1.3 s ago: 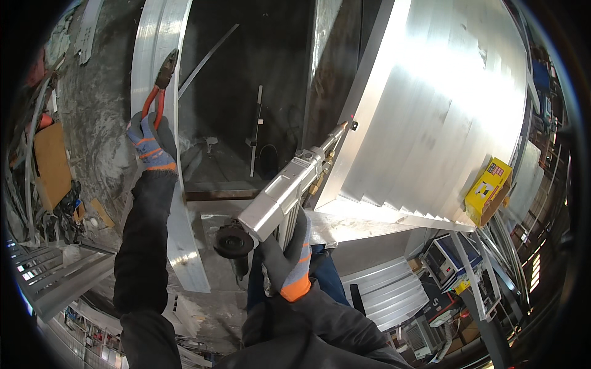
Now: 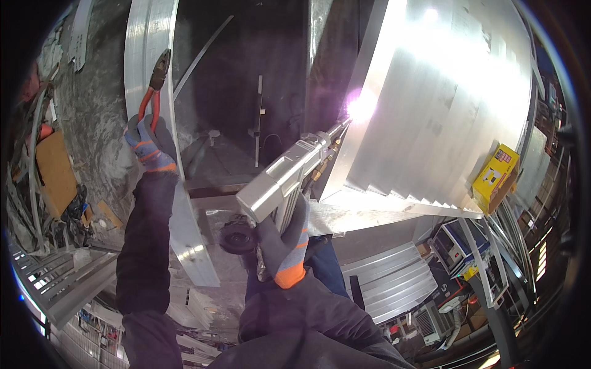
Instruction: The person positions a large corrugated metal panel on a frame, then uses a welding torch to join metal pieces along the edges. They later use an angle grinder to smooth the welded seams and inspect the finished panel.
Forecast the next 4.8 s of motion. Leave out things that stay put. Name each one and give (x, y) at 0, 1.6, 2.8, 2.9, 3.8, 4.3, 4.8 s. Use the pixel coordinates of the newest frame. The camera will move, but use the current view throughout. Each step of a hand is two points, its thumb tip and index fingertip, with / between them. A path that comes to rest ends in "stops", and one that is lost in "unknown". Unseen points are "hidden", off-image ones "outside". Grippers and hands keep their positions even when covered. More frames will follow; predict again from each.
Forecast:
silver handheld welding gun: (286, 175) (394, 262) (401, 193) (404, 189) (402, 187) (398, 189) (370, 225)
red-handled pliers: (155, 88) (173, 132) (285, 221) (281, 223) (269, 221) stops
left hand: (155, 121)/(149, 115) (160, 163)/(175, 145) (289, 242)/(288, 239) (285, 244)/(285, 240) (276, 241)/(274, 239) (278, 240)/(275, 237) (273, 239)/(276, 235)
right hand: (260, 214)/(284, 189) (377, 291)/(382, 279) (414, 230)/(381, 202) (417, 224)/(382, 198) (413, 219)/(376, 203) (412, 220)/(370, 209) (364, 257)/(353, 232)

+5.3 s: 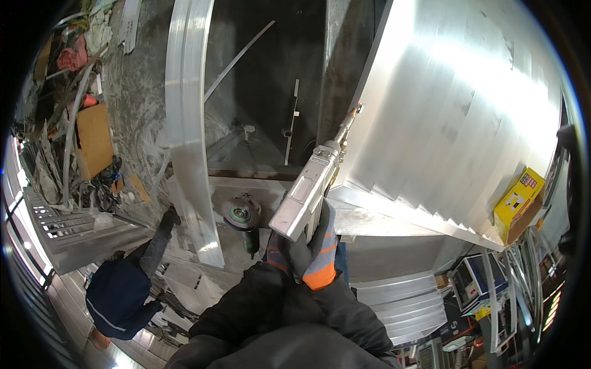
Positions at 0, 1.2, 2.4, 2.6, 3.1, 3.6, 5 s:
silver handheld welding gun: (309, 189) (305, 185) (367, 337) (341, 325) (392, 325) (491, 287) (529, 278)
red-handled pliers: hidden hidden (383, 272) (409, 290) (443, 270) (500, 267) (511, 222)
left hand: (297, 225)/(299, 208) (297, 227)/(294, 214) (367, 273)/(360, 265) (394, 288)/(389, 283) (429, 271)/(424, 269) (489, 272)/(484, 271) (448, 269)/(444, 263)
right hand: (293, 226)/(315, 197) (293, 216)/(310, 195) (349, 321)/(353, 316) (326, 313)/(328, 306) (366, 308)/(369, 306) (474, 294)/(481, 287) (510, 221)/(505, 210)

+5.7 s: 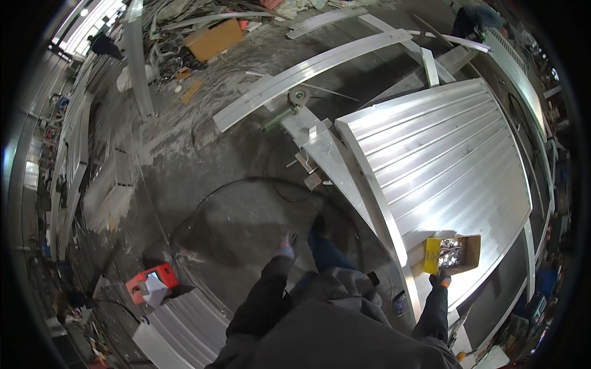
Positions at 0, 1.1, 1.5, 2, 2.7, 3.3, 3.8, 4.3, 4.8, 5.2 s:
yellow cardboard box of metal parts: (452, 255) (349, 252) (311, 287) (246, 328) (164, 261) (144, 283) (140, 286) stops
left hand: (293, 236)/(290, 228) (336, 218)/(339, 222) (332, 245)/(338, 250) (340, 232)/(341, 228) (291, 286)/(294, 280) (219, 259)/(220, 253) (193, 219)/(192, 215) (208, 194)/(210, 188) (282, 134)/(272, 114) (284, 136)/(277, 129)
right hand: (432, 271)/(436, 269) (303, 267)/(317, 272) (283, 265)/(283, 274) (245, 294)/(244, 293) (172, 249)/(176, 248) (158, 273)/(160, 277) (173, 278)/(176, 275) (230, 289)/(232, 285) (291, 261)/(293, 258) (313, 194)/(314, 191)

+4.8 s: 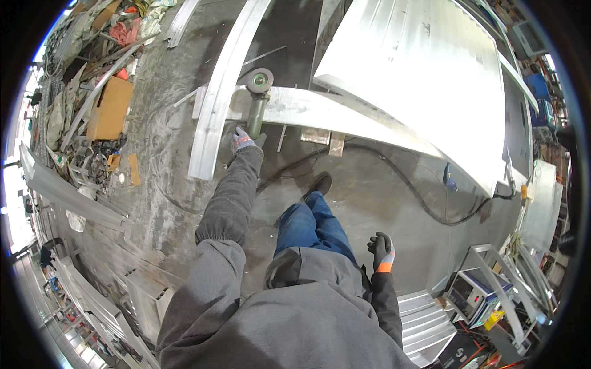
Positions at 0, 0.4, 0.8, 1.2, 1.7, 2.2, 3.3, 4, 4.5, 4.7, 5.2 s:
green angle grinder: (258, 103) (262, 108) (364, 91) (411, 92) (376, 77) (349, 81) (349, 79) (349, 79) (346, 81) (350, 80) (342, 82)
left hand: (265, 138)/(237, 128) (269, 138)/(255, 137) (368, 145)/(369, 147) (421, 149)/(422, 146) (381, 120)/(381, 114) (363, 88)/(359, 88) (364, 88)/(360, 87) (362, 86)/(357, 85) (362, 88)/(356, 87) (362, 87)/(358, 87) (356, 87)/(354, 88)
right hand: (380, 237)/(376, 233) (362, 175)/(358, 169) (372, 115)/(347, 120) (417, 104)/(403, 110) (381, 95)/(381, 97) (360, 98)/(358, 92) (358, 95)/(359, 90) (357, 97)/(358, 90) (356, 95)/(357, 89) stops

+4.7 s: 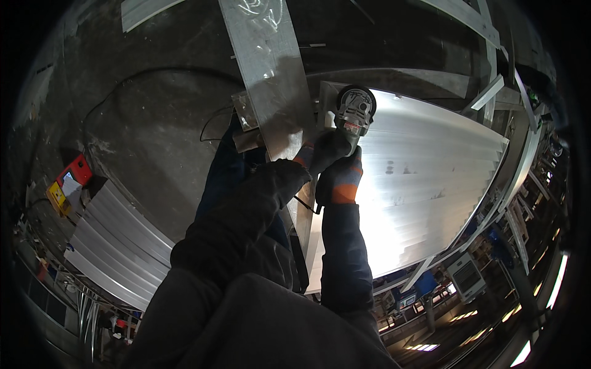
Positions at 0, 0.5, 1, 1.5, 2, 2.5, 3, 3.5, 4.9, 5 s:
green angle grinder: (351, 126) (345, 118) (347, 122) (350, 123) (330, 155) (307, 123) (309, 125) (300, 113) (309, 247) (301, 258)
left hand: (345, 148)/(345, 139) (342, 141)/(342, 136) (344, 145)/(343, 137) (346, 146)/(344, 139) (322, 184)/(318, 168) (300, 147)/(292, 134) (307, 151)/(296, 137) (291, 143)/(287, 125) (278, 252)/(287, 245) (275, 258)/(281, 250)
right hand: (330, 147)/(340, 143) (327, 144)/(338, 139) (327, 145)/(340, 141) (330, 145)/(339, 143) (311, 175)/(320, 167) (303, 144)/(302, 134) (288, 151)/(299, 136) (281, 141)/(292, 124) (289, 264)/(297, 254) (285, 275)/(292, 265)

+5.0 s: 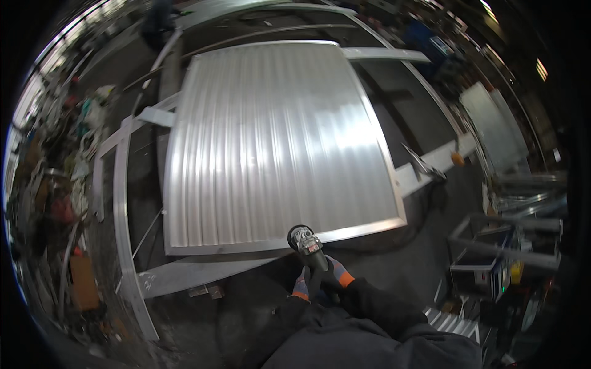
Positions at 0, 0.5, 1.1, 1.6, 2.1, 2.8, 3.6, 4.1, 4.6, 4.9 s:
green angle grinder: (311, 250) (375, 243) (399, 247) (401, 248) (402, 249) (403, 246) (404, 246) (406, 245) (399, 247) (411, 251)
left hand: (316, 274)/(313, 266) (378, 265)/(370, 260) (393, 266)/(387, 261) (392, 266)/(389, 257) (402, 261)/(394, 258) (398, 261)/(391, 257) (407, 255)/(399, 255) (409, 254)/(395, 256) (392, 267)/(387, 260) (399, 268)/(395, 259)
right hand: (311, 273)/(312, 262) (374, 263)/(374, 256) (401, 258)/(398, 256) (406, 259)/(397, 259) (398, 266)/(403, 260) (398, 258)/(401, 256) (400, 260)/(403, 259) (396, 261)/(401, 258) (397, 259)/(399, 256) (402, 260)/(402, 260)

